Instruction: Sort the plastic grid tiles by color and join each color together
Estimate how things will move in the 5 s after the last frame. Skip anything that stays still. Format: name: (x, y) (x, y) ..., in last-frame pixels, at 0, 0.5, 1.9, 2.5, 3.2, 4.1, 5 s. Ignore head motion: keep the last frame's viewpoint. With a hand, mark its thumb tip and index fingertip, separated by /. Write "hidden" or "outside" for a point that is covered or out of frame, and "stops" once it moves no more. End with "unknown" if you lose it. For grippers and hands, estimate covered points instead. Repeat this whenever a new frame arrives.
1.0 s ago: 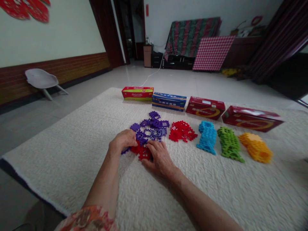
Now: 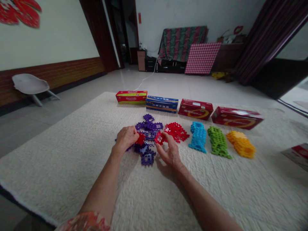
pile of purple grid tiles: (147, 135) (147, 135) (144, 136) (144, 138) (142, 138) (141, 135) (133, 136)
red window grid tile: (159, 138) (172, 146) hidden hidden hidden hidden hidden
solid red tile: (141, 139) (167, 138) hidden hidden hidden hidden hidden
left hand: (135, 134)/(136, 136) (159, 133)/(161, 133) (158, 131)/(160, 129) (157, 120)/(154, 117) (157, 134)/(157, 130) (149, 159)/(153, 151) (151, 140)/(151, 139)
right hand: (158, 144)/(161, 133) (169, 147)/(172, 133) (168, 148)/(166, 140) stops

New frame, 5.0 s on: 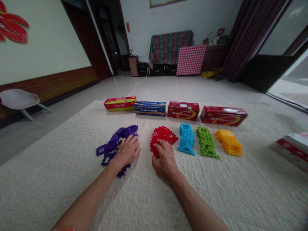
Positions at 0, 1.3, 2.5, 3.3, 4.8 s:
pile of red grid tiles: (163, 137) (160, 142) (156, 146) (153, 151) (156, 154)
left hand: (139, 147)/(140, 146) (159, 135)/(164, 131) (154, 126)/(157, 129) (161, 135)/(166, 136) (149, 127)/(152, 126)
right hand: (155, 156)/(153, 146) (162, 154)/(159, 139) (157, 152)/(154, 142) (160, 148)/(158, 139) (165, 143)/(161, 138)

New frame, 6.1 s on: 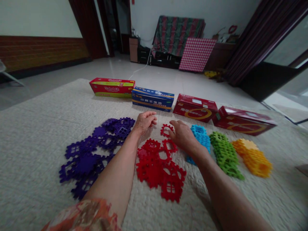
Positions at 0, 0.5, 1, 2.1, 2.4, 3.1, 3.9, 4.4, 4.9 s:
red open-frame tile: (170, 146) (170, 146) (170, 146) (172, 126) (170, 128) (170, 129) (174, 129) stops
red open-frame tile: (152, 146) (152, 146) (152, 146) (152, 146) (152, 146) (152, 146) (152, 137) (156, 135) (155, 136)
right hand: (171, 130)/(169, 127) (167, 134)/(166, 131) (172, 129)/(171, 124) (172, 131)/(171, 124) (170, 130)/(171, 126) (172, 133)/(166, 123) (157, 139)/(157, 145) (158, 139)/(159, 135) (158, 141)/(155, 136)

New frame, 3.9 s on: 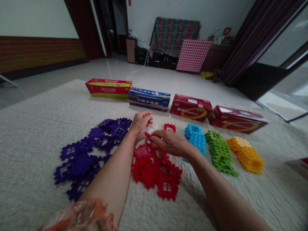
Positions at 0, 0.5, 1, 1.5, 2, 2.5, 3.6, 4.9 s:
red open-frame tile: (149, 137) (153, 135) (151, 136) (160, 127) (169, 127) (169, 126) (169, 126) hidden
red open-frame tile: (160, 155) (160, 155) (160, 155) (160, 155) (160, 155) (160, 155) (164, 135) (168, 127)
right hand: (153, 138)/(154, 144) (154, 138)/(155, 135) (154, 140)/(152, 136) (161, 133)/(158, 124) (169, 131)/(168, 124) (162, 158)/(152, 148) (165, 142)/(160, 131) (170, 132)/(164, 122)

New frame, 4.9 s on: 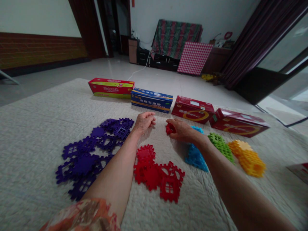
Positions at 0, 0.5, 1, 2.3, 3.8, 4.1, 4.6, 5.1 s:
solid red tile: (145, 154) (145, 154) (145, 154) (157, 145) (174, 127) (174, 127) hidden hidden
red grid tile: hidden hidden hidden hidden (158, 147) (158, 147) (173, 126) (173, 127)
right hand: (172, 133)/(166, 123) (171, 134)/(165, 120) (148, 155)/(151, 150) (159, 151)/(159, 147) (161, 153)/(159, 146) (161, 154)/(159, 148) (175, 130)/(172, 124) (176, 128)/(174, 121)

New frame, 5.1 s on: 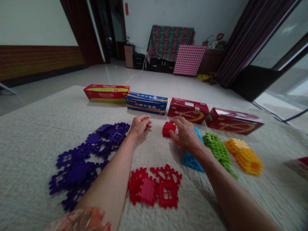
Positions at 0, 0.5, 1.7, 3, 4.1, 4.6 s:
pile of red grid tiles: (154, 186) (154, 186) (158, 186) (150, 166) (148, 165) (151, 164)
left hand: (149, 122)/(151, 118) (149, 125)/(152, 121) (151, 173)/(158, 173) (138, 153)/(145, 150) (139, 152)/(146, 149) (140, 152)/(146, 149)
right hand: (172, 129)/(169, 123) (161, 164)/(156, 157) (165, 204)/(168, 173) (156, 177)/(157, 152) (159, 168)/(153, 166) (162, 161)/(159, 153)

